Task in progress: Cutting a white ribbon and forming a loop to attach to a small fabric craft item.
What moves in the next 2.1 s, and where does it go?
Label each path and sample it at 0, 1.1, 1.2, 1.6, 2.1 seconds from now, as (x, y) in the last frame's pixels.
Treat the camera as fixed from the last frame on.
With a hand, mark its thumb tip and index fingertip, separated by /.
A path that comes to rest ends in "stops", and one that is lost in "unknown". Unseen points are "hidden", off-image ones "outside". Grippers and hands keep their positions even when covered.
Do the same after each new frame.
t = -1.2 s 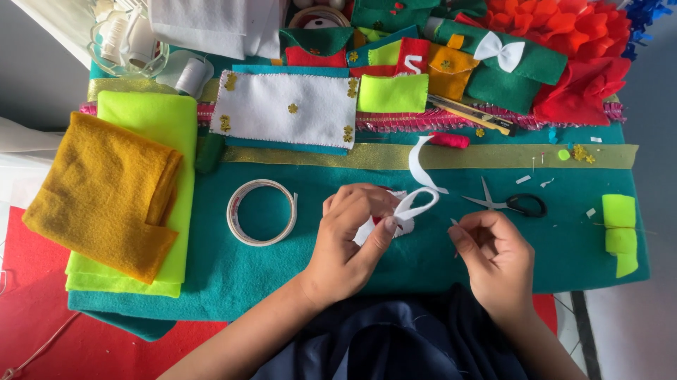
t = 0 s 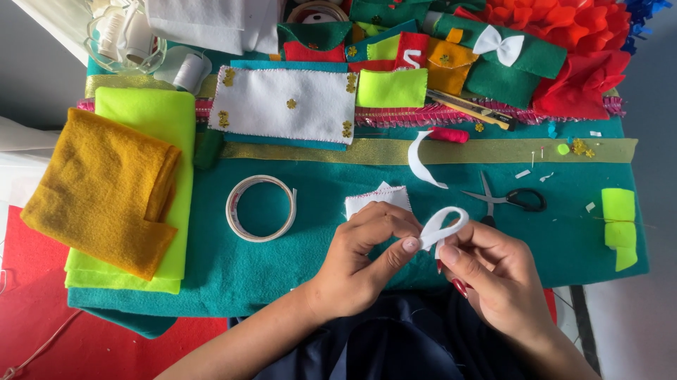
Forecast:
left hand: (414, 241)/(419, 245) (423, 249)/(423, 253) (423, 249)/(423, 252) (428, 254)/(422, 254) (433, 259)/(427, 258)
right hand: (445, 250)/(439, 258) (447, 246)/(466, 209) (446, 247)/(467, 208) (446, 245)/(471, 208) (444, 244)/(473, 201)

